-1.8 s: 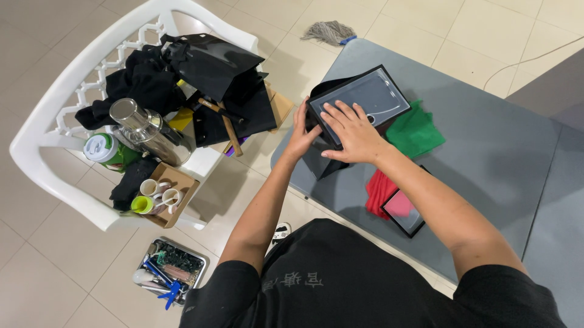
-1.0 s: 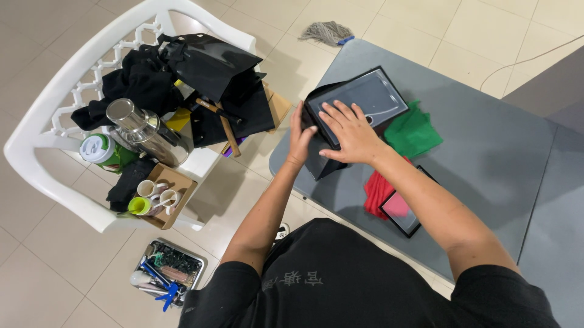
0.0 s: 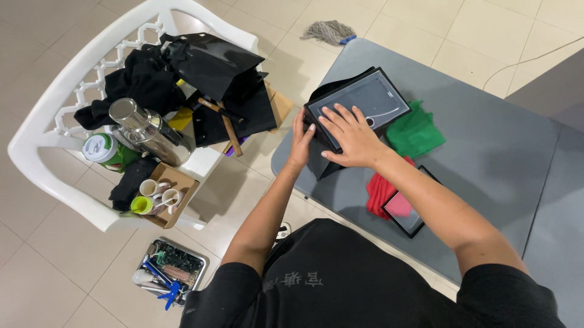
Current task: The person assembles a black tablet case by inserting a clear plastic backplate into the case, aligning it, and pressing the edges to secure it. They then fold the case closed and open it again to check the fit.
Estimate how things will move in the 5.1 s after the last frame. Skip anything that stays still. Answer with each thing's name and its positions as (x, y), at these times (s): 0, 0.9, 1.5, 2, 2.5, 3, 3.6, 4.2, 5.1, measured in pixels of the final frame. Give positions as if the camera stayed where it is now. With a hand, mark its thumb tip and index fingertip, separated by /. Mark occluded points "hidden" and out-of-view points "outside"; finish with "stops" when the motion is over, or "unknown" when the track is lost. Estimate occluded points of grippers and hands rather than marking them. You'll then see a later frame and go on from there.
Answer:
left hand: (314, 126)/(304, 107) (312, 119)/(303, 102) (310, 118)/(301, 99) (310, 108)/(305, 97) (310, 109)/(305, 97) (303, 106)/(306, 96) (309, 112)/(299, 96) (305, 111)/(302, 101) (303, 116)/(301, 102)
right hand: (325, 155)/(322, 118) (322, 150)/(320, 117) (323, 146)/(318, 116) (323, 145)/(321, 116) (321, 147)/(320, 122) (318, 140)/(316, 123) stops

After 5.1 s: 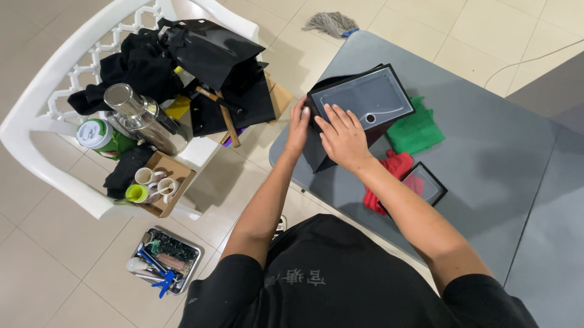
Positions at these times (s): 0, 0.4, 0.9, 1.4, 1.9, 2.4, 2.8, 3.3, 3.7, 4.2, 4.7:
left hand: (307, 109)/(304, 95) (307, 104)/(308, 93) (302, 101)/(308, 94) (304, 100)/(309, 95) (305, 98)/(309, 89) (320, 105)/(305, 88) (319, 105)/(306, 86) (319, 104)/(309, 83) (317, 102)/(307, 83) (314, 104)/(307, 85) (310, 100)/(307, 85)
right hand: (322, 135)/(317, 116) (321, 135)/(317, 116) (316, 139)/(317, 114) (345, 146)/(325, 114) (343, 140)/(325, 111) (344, 139)/(326, 110) (340, 140)/(325, 110) (340, 141)/(325, 111) (378, 94)/(375, 73) (385, 69)/(382, 57) (386, 74)/(377, 61)

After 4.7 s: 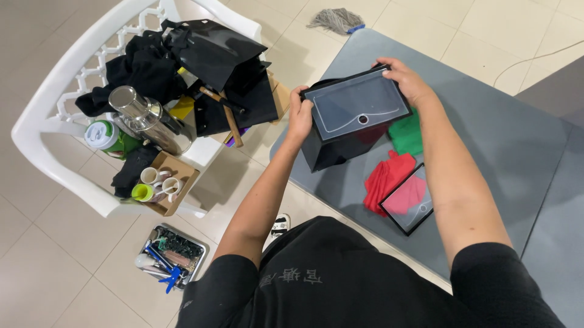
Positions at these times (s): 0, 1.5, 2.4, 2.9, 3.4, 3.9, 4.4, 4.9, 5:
black case with clear framed panel: (352, 113) (352, 121) (351, 124) (348, 128) stops
left hand: (308, 102)/(305, 87) (316, 81)/(314, 85) (314, 84)/(310, 90) (314, 88)/(312, 90) (324, 90)/(316, 92) (325, 92)/(313, 91) (327, 92)/(314, 91) (330, 94)/(319, 86) (333, 102)/(323, 88)
right hand: (385, 75)/(376, 61) (393, 76)/(392, 85) (393, 79)/(395, 87) (390, 83)/(392, 91) (390, 86)/(391, 95) (392, 86)/(393, 89) (391, 87)/(392, 93) stops

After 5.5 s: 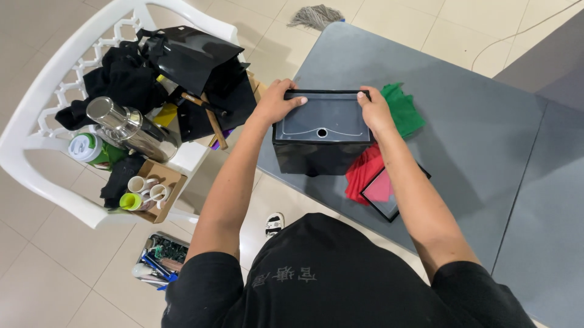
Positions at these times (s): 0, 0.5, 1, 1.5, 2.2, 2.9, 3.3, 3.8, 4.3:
black case with clear framed panel: (321, 128) (322, 128) (318, 121) stops
left hand: (303, 101)/(294, 89) (288, 86)/(284, 92) (351, 148)/(351, 129) (351, 139)/(351, 124) (362, 141)/(351, 124) (362, 144)/(363, 122) stops

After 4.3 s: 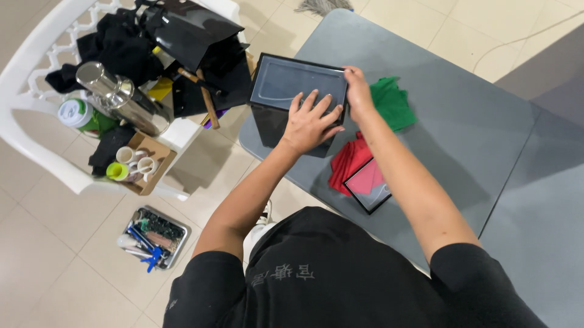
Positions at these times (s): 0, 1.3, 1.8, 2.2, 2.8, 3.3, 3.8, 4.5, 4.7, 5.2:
black case with clear framed panel: (298, 98) (308, 98) (305, 101) (305, 101) (304, 100) (303, 95) (297, 94) (294, 158) stops
left hand: (341, 128)/(338, 107) (264, 117)/(264, 90) (261, 118)/(261, 94) (262, 117)/(263, 96) (260, 115)/(260, 96) (265, 106)/(254, 91) (274, 72)/(261, 49) (280, 99)/(275, 102) stops
right hand: (347, 71)/(345, 69) (347, 94)/(345, 79) (347, 96)/(344, 82) (348, 94)/(344, 79) (347, 94)/(343, 79) (349, 81)/(344, 66) (345, 68)/(339, 55) (333, 115)/(324, 121) (336, 115)/(324, 122) (326, 127)/(342, 120)

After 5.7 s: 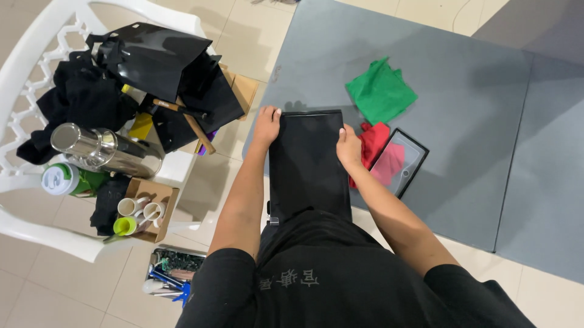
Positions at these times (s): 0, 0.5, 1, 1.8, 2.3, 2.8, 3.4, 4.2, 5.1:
black case with clear framed panel: (308, 164) (310, 165) (313, 163) (325, 164) (324, 165) (321, 162) (318, 163) stops
left hand: (279, 110)/(277, 110) (288, 112)/(290, 108) (323, 116)/(325, 109) (319, 113)/(332, 100) (317, 120)/(323, 110) (325, 116)/(321, 107) (324, 110)/(321, 107) (325, 109)/(322, 103) (332, 111)/(325, 104)
right hand: (342, 128)/(343, 123) (341, 128)/(343, 122) (343, 128)/(344, 121) (348, 117)/(347, 111) (348, 116)/(349, 109) (346, 116)/(345, 111) (345, 118)/(345, 114) (347, 137)/(348, 134) (344, 137)/(345, 134)

